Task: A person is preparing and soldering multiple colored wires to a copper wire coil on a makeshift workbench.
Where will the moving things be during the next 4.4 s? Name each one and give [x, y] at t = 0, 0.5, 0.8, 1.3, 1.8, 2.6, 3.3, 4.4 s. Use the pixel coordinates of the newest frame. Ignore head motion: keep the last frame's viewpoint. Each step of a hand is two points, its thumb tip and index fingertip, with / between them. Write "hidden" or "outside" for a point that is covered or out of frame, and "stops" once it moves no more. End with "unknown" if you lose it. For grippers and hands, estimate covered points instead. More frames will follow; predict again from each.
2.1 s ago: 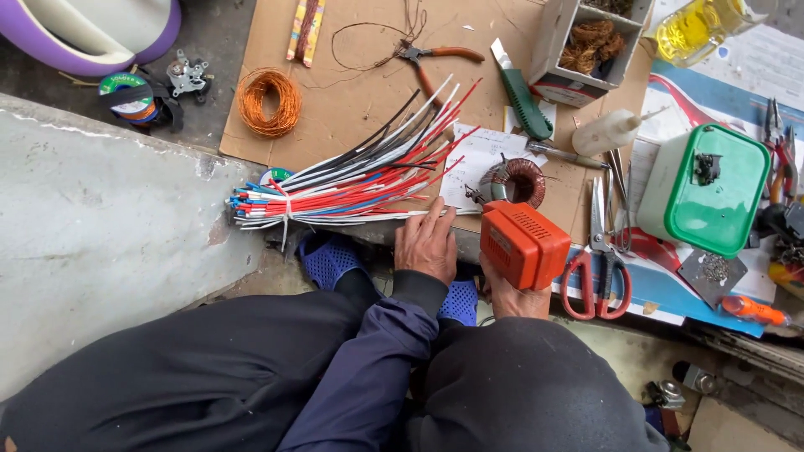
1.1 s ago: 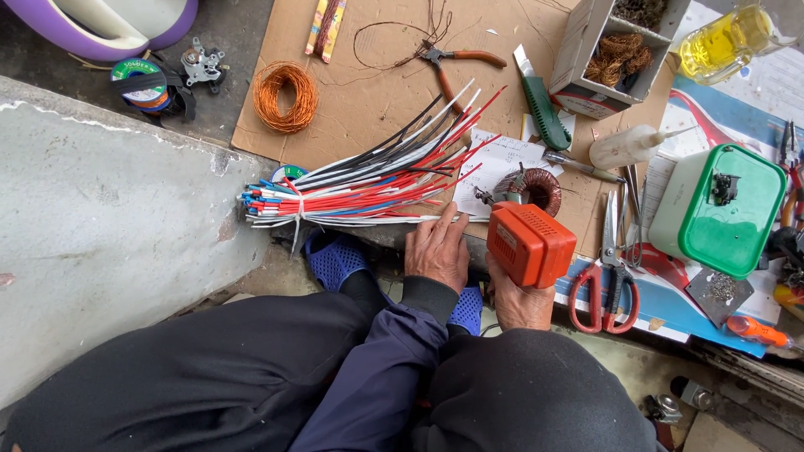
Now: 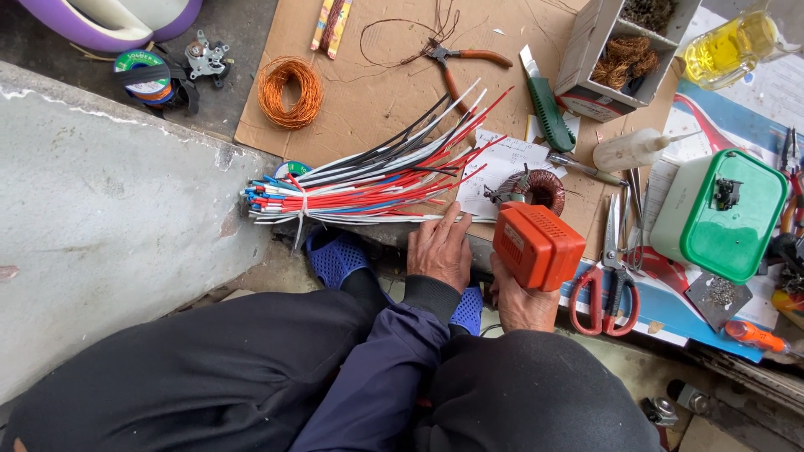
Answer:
orange soldering gun: [538, 246] [542, 248] [537, 251] [536, 246] [539, 245] [536, 246] [537, 250] [670, 394]
right hand: [496, 250]/[510, 249] [496, 255]/[508, 253] [497, 259]/[511, 252] [500, 250]/[509, 250] [497, 250]/[505, 252] [495, 250]/[508, 254] [494, 254]/[509, 253] [602, 356]/[657, 333]

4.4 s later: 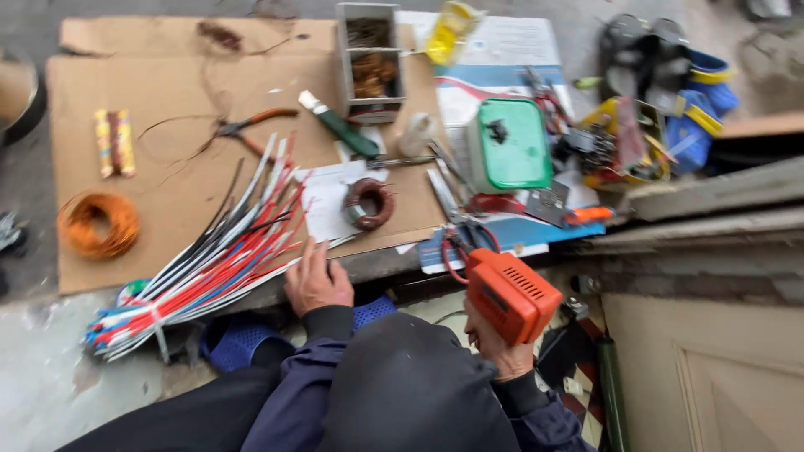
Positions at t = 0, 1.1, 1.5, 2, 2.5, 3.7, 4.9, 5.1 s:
orange soldering gun: [511, 295] [586, 242] [586, 240] [561, 242] [609, 241] [621, 240] hidden hidden
left hand: [336, 265]/[330, 243] [342, 267]/[330, 237] [340, 267]/[327, 237] [339, 267]/[325, 237] [335, 268]/[323, 239] [335, 269]/[321, 240] [360, 252]/[380, 273] [363, 245]/[372, 255]
right hand: [457, 296]/[483, 256] [561, 246]/[563, 250] [560, 245]/[561, 249] [549, 255]/[555, 251] [571, 241]/[570, 250] [583, 239]/[583, 244] [636, 330]/[619, 339] [587, 340]/[602, 339]

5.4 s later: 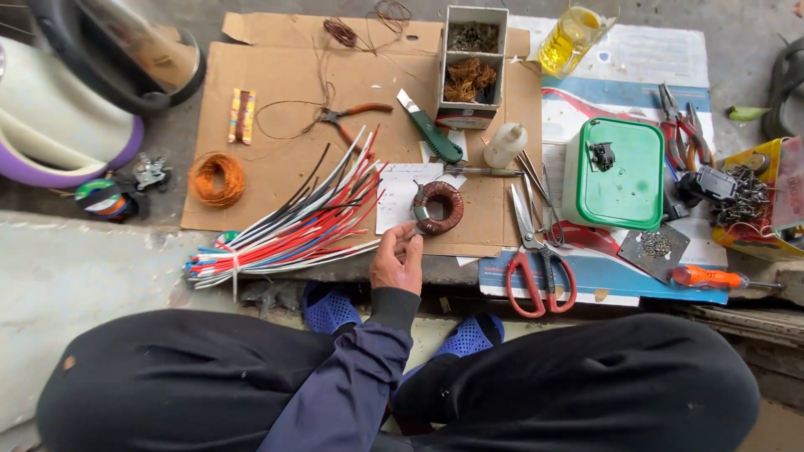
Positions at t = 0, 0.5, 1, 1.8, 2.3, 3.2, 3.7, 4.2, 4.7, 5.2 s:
copper-wound toroidal coil: [437, 207] [437, 207] [434, 219] [439, 227] stops
left hand: [416, 237]/[412, 228] [422, 218]/[399, 206] [424, 223]/[408, 214] [437, 216]/[439, 186] [455, 210]/[454, 200] [457, 203]/[453, 202] [456, 199]/[451, 202] [455, 196]/[452, 204] [450, 203]/[450, 198] [441, 182]/[438, 186]
right hand: [662, 409]/[676, 405] [517, 253]/[521, 238] [440, 222]/[453, 200] [462, 203]/[464, 204] [467, 196]/[465, 196] [465, 201]/[466, 202] [466, 196]/[470, 193] [476, 196]/[473, 199] [474, 204]/[481, 195] [474, 206]/[477, 193]

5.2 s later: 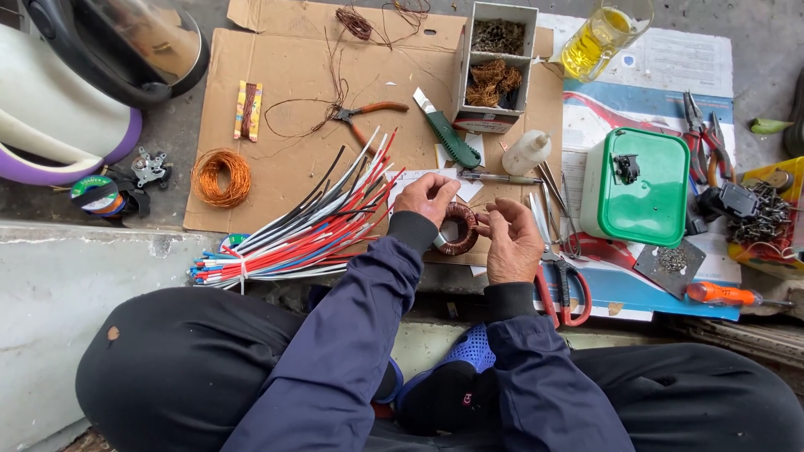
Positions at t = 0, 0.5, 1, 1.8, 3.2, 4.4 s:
left hand: [459, 184]/[455, 188] [456, 180]/[452, 184] [461, 217]/[464, 211] [462, 223]/[465, 209] [477, 200]/[473, 204] [467, 206]/[465, 204]
right hand: [494, 212]/[498, 198] [486, 210]/[493, 208] [486, 207]/[492, 201] [484, 199]/[488, 199] [490, 202]/[492, 204] [492, 195]/[492, 197]

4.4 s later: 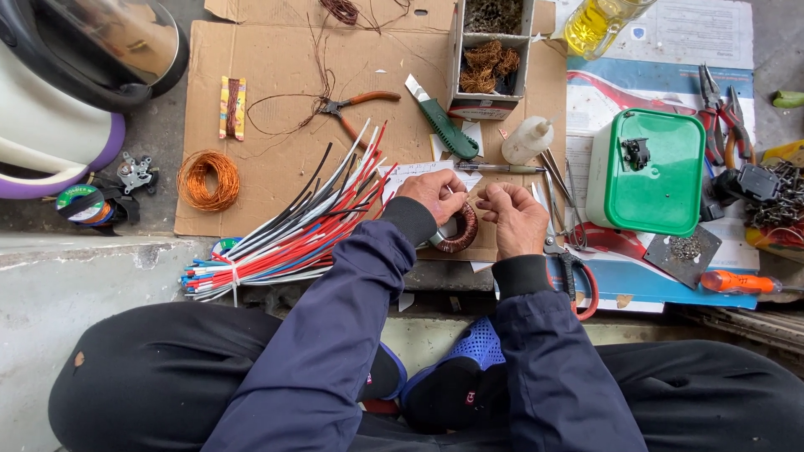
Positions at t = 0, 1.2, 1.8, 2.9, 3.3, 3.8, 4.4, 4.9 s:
right hand: [489, 186]/[489, 188] [475, 202]/[490, 179] [475, 207]/[486, 195] [472, 210]/[476, 203] stops

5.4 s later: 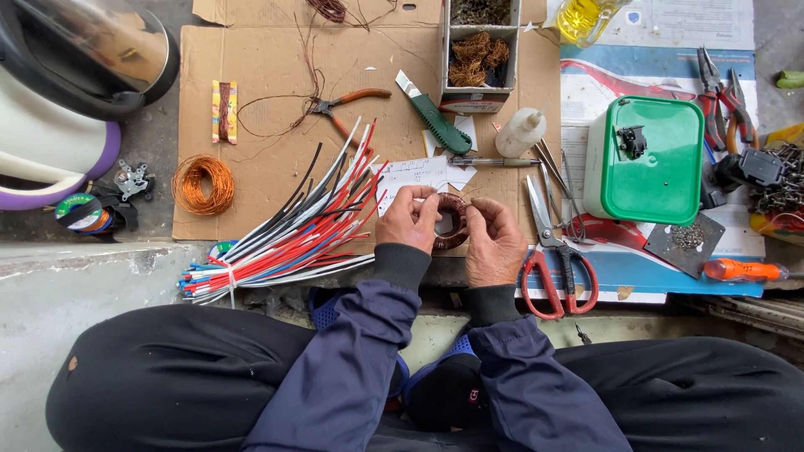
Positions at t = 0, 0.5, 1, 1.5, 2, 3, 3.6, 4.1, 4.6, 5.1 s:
copper-wound toroidal coil: [443, 221] [445, 222] [447, 217] [443, 211] [434, 210] [424, 218] [428, 219] [434, 218] stops
left hand: [435, 199]/[436, 199] [443, 218]/[442, 213] [457, 217]/[446, 210] [453, 220]/[452, 212] [459, 220]/[459, 210] [460, 225]/[470, 216] [453, 219]/[464, 226] [456, 225]/[467, 237] [461, 228]/[470, 242] [474, 246]/[476, 258]
right hand: [470, 210]/[476, 199] [467, 218]/[474, 196] [478, 212]/[478, 201] [464, 201]/[462, 192] [462, 201]/[462, 201] [454, 217]/[454, 213] [475, 208]/[472, 213] [469, 206]/[473, 217] [467, 190]/[470, 199] [481, 182]/[484, 188]

